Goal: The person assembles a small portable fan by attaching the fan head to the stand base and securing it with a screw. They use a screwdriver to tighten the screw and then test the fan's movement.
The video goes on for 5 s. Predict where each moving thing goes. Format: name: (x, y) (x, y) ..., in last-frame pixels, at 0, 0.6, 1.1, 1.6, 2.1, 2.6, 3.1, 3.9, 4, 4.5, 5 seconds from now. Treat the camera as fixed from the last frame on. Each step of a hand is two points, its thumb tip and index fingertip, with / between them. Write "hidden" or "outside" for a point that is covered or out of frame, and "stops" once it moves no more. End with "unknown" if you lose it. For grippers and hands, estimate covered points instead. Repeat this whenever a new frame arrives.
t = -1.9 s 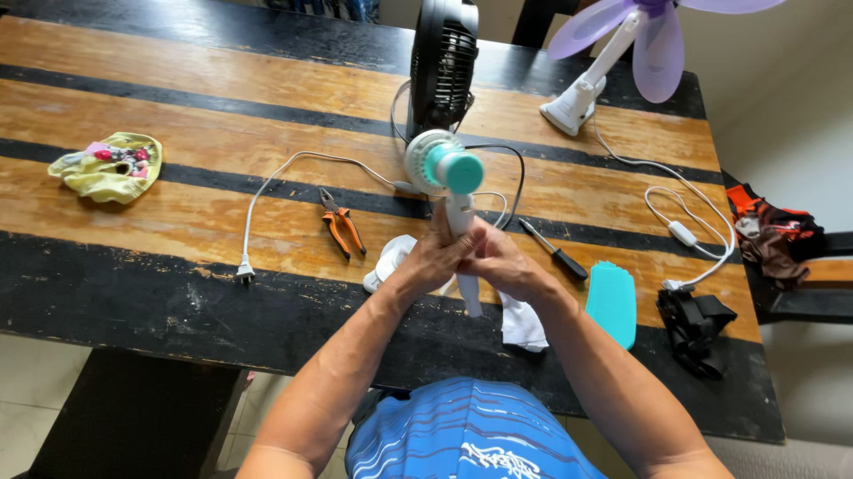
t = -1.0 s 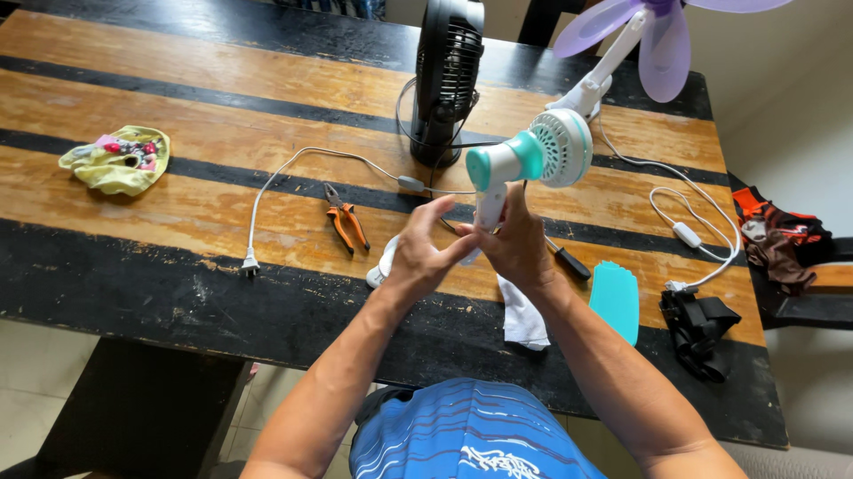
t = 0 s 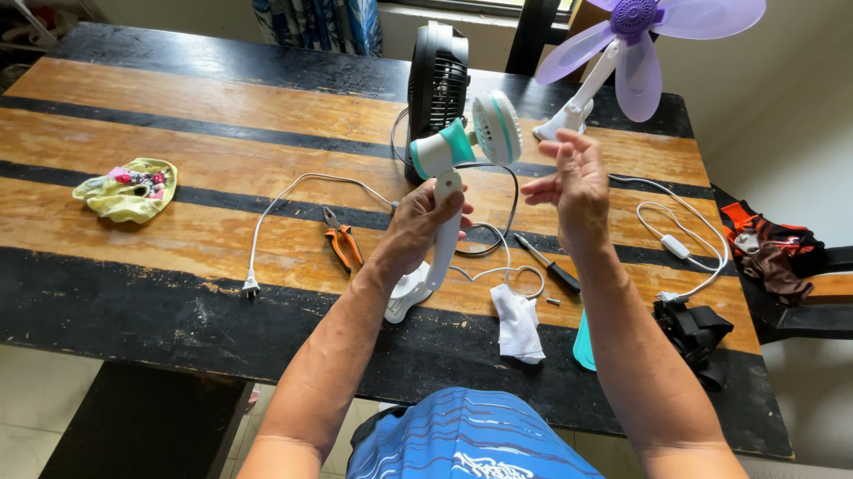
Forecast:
white and teal fan head with arm: (449, 170) (463, 171) (472, 164) (455, 158) (468, 175) (489, 172) (503, 179) (500, 214) (495, 220) (483, 226) (480, 227)
white clip stand base: (407, 291) (407, 291) (407, 291) (407, 291) (407, 291) (404, 278) (401, 279) (406, 276) stops
left hand: (459, 195)/(468, 191) (467, 201)/(477, 196) (472, 196)/(478, 190) (460, 187)/(467, 172) (420, 226)/(418, 210) (410, 300)/(384, 255) (402, 309)/(384, 254) (412, 297)/(396, 255) (412, 298)/(393, 251) (406, 303)/(384, 258) (410, 293)/(389, 253)
right hand: (569, 147)/(559, 134) (544, 162)/(552, 104) (540, 172)/(551, 110) (466, 239)/(463, 206) (433, 220)/(450, 197) (456, 221)/(476, 194) (469, 227)/(486, 197) (487, 254)/(495, 247) (485, 258)/(492, 251) (478, 263)/(489, 254) (470, 261)/(490, 251)

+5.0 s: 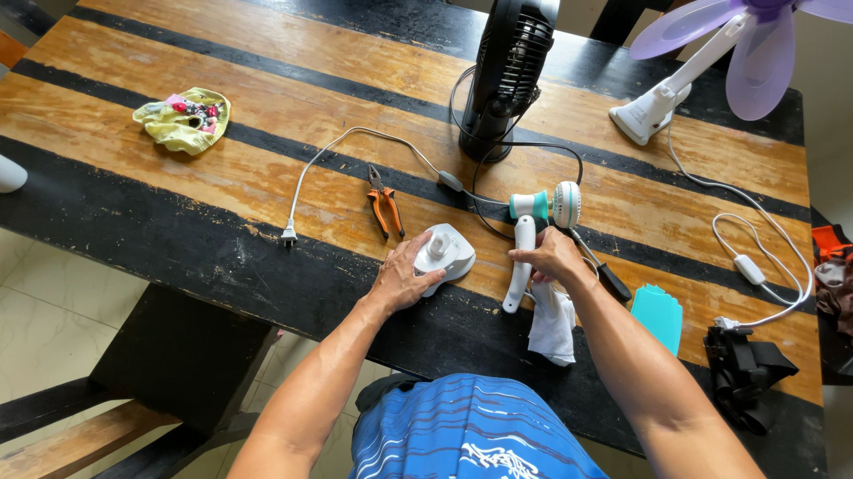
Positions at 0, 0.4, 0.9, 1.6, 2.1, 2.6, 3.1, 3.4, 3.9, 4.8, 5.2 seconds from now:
white and teal fan head with arm: (529, 218) (537, 227) (559, 248) stops
white clip stand base: (443, 255) (445, 260) (494, 256) (541, 248) (546, 243) (528, 259) (526, 257) (524, 261) (520, 268) (506, 255) (502, 256)
left hand: (443, 277)/(428, 231) (439, 266)/(421, 230) (474, 264)/(468, 219) (536, 267)/(539, 227) (541, 265)/(541, 227) (482, 205)/(502, 207) (496, 219)/(543, 240) (497, 218)/(548, 246) (498, 221)/(550, 249) (509, 249)/(494, 191) (502, 247)/(495, 192)
right hand: (512, 253)/(535, 244) (526, 242)/(542, 231) (528, 244)/(496, 235) (553, 252)/(535, 224) (556, 251)/(540, 220) (576, 229)/(536, 221) (538, 226)/(511, 226) (538, 241)/(521, 247) (540, 241)/(525, 256) (543, 235)/(534, 266) (536, 240)/(530, 262)

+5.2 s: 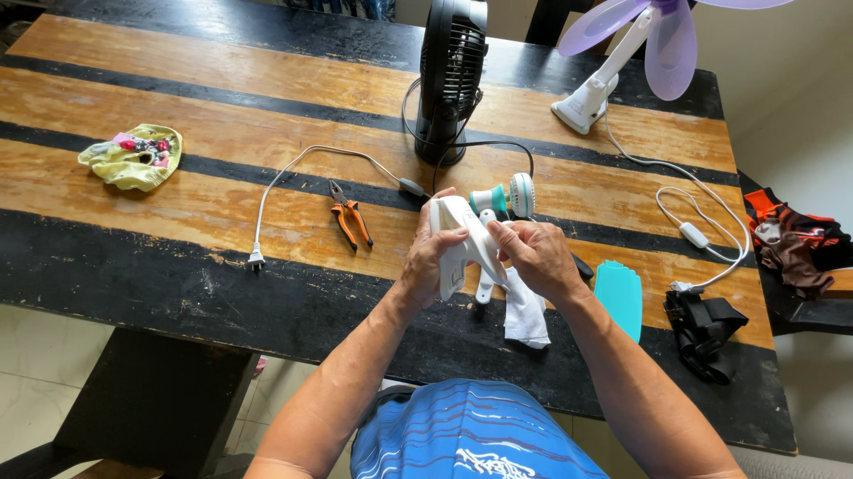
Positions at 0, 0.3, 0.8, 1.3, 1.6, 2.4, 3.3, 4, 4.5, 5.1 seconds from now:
white clip stand base: (462, 242) (460, 244) (463, 246) (467, 248) (467, 249) (468, 249) (491, 234) (478, 235) (484, 239) (480, 253)
left hand: (461, 234)/(451, 187) (457, 233)/(451, 187) (440, 227)/(453, 188) (444, 219)/(464, 190) (440, 216)/(467, 194) (444, 206)/(488, 210) (499, 274)/(478, 197) (502, 276)/(478, 197) (514, 271)/(461, 206) (435, 213)/(495, 215)
right hand: (493, 226)/(492, 249) (488, 237)/(492, 247) (488, 244)/(499, 247) (490, 243)/(499, 253) (488, 245)/(499, 255) (495, 234)/(499, 247) (529, 201)/(518, 232) (527, 210)/(517, 238) (491, 230)/(496, 221) (490, 251)/(498, 228)

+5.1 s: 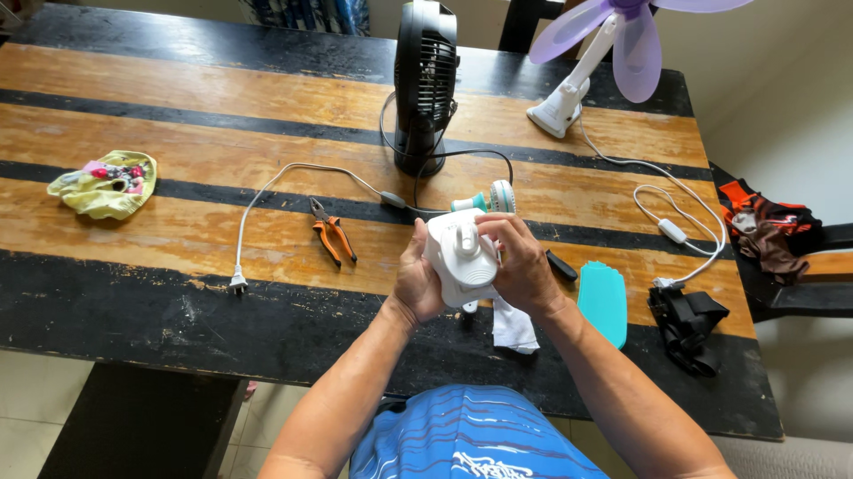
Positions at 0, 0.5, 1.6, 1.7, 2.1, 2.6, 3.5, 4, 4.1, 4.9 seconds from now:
white clip stand base: (462, 257) (472, 259) (475, 264) (475, 264) (470, 264) (456, 263) (437, 304) (422, 281) stops
left hand: (416, 220)/(476, 218) (436, 214)/(487, 223) (442, 217)/(490, 228) (443, 216)/(491, 228) (438, 217)/(486, 226) (420, 219)/(472, 226) (436, 239)/(465, 269) (428, 282)/(420, 260) (423, 278)/(414, 256) (414, 274)/(407, 259)
right hand: (472, 254)/(479, 231) (481, 265)/(491, 246) (480, 265)/(487, 247) (481, 264)/(488, 247) (484, 287)/(499, 232) (479, 311)/(490, 235) (465, 327)/(444, 256) (420, 304)/(436, 247) (425, 302)/(436, 246) (472, 241)/(475, 243)

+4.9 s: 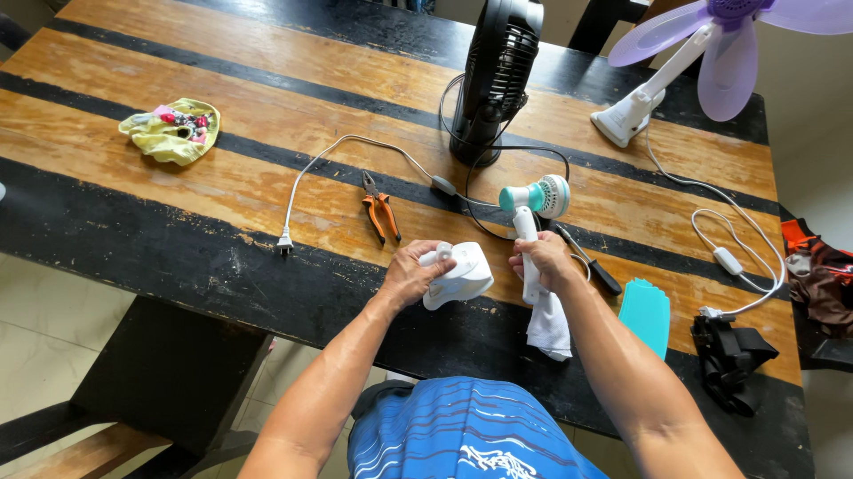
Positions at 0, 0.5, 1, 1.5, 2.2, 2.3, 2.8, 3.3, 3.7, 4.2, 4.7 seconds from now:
white and teal fan head with arm: (525, 212) (549, 191) (567, 172) (581, 190) (578, 208) (580, 209) (591, 223) (594, 227) (595, 227) (592, 236) (599, 228)
white clip stand base: (457, 273) (456, 274) (468, 277) (478, 283) stops
left hand: (456, 265)/(449, 249) (452, 250)/(447, 242) (472, 271)/(467, 251) (484, 282)/(476, 260) (488, 281)/(483, 263) (489, 281)/(482, 265) (494, 279)/(488, 262) (492, 276)/(487, 263) (489, 286)/(483, 262) (492, 281)/(487, 265) (479, 269)/(487, 259)
right hand: (515, 241)/(518, 244) (530, 227)/(539, 219) (518, 223)/(535, 191) (517, 225)/(534, 200) (516, 239)/(530, 217) (517, 239)/(533, 217) (534, 239)/(548, 224) (512, 254)/(513, 242) (503, 257)/(505, 247) (511, 253)/(508, 245) (510, 254)/(510, 245)

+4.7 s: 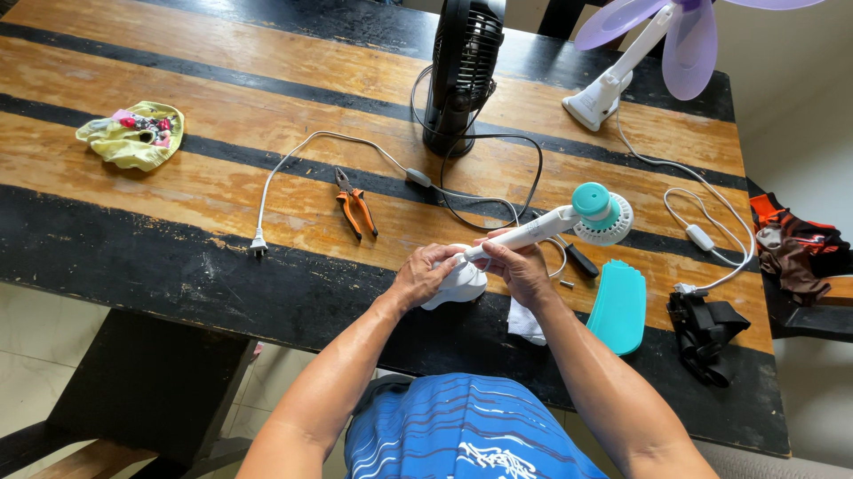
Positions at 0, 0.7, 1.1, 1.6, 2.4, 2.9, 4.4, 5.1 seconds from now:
white and teal fan head with arm: (573, 214) (577, 215) (578, 225) (596, 238) (568, 205) (559, 198) (551, 193) (520, 194)
left hand: (459, 262)/(466, 252) (461, 284)/(446, 239) (463, 297)/(444, 251) (462, 294)/(450, 246) (455, 285)/(451, 248) (466, 266)/(457, 246) stops
right hand: (489, 245)/(489, 236) (492, 245)/(491, 236) (493, 253)/(495, 242) (504, 262)/(508, 245) (488, 239)/(489, 228) (481, 238)/(483, 228) (474, 242)/(478, 231) (460, 246)/(471, 233)

